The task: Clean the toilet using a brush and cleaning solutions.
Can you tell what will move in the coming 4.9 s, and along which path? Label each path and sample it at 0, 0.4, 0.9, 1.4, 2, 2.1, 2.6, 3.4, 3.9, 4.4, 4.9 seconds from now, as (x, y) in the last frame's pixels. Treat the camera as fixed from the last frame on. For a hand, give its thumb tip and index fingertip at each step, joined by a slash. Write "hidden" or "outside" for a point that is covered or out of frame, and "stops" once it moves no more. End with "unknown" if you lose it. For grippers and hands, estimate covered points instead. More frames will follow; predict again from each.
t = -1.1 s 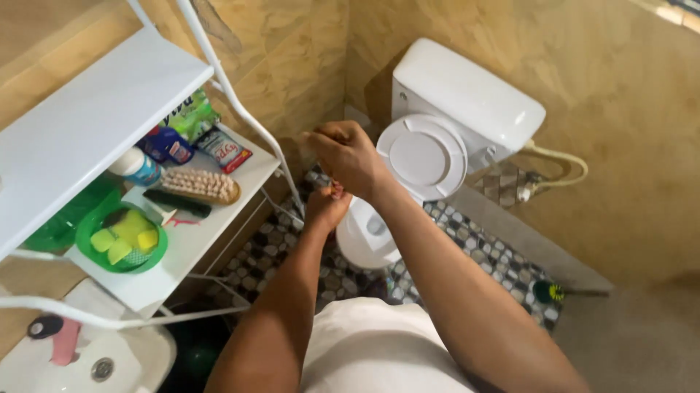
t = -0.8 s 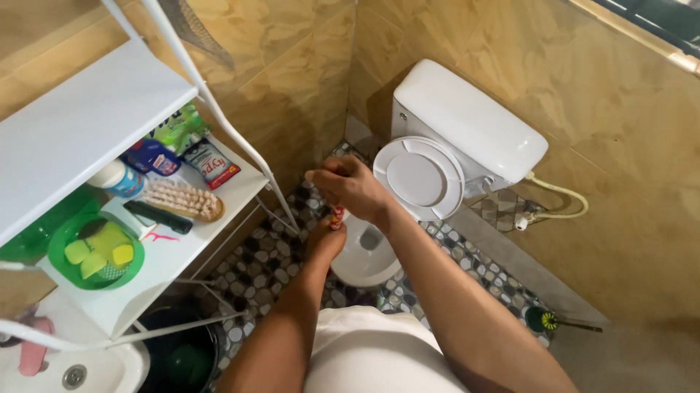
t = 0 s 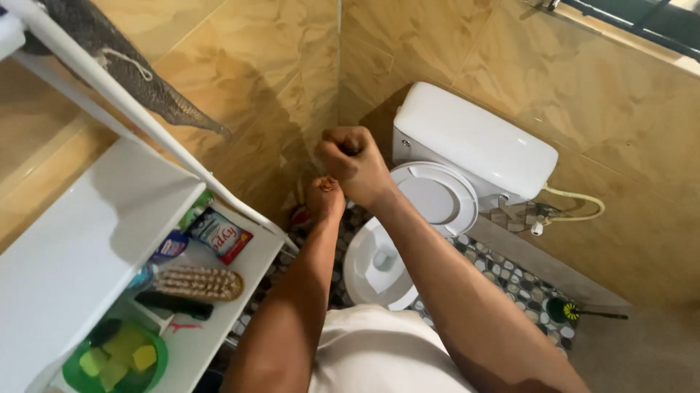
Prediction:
long-handled red floor brush: (326, 186) (331, 179) (333, 152) (354, 164) (365, 143) (361, 147) (372, 159) (355, 238) (346, 332) outside outside
left hand: (337, 178)/(332, 184) (333, 187)/(330, 194) (351, 148)/(346, 138) (371, 171)/(363, 178) (377, 145)/(375, 155) (381, 143)/(378, 150) (391, 157)/(385, 163) (365, 235)/(360, 248) (364, 308)/(357, 316) outside outside
right hand: (320, 148)/(338, 166) (318, 122)/(330, 140) (313, 113)/(323, 129) (343, 100)/(352, 120) (346, 87)/(363, 105) (343, 103)/(361, 114) (364, 104)/(373, 126) (334, 186)/(356, 207) (307, 310)/(335, 333) outside outside

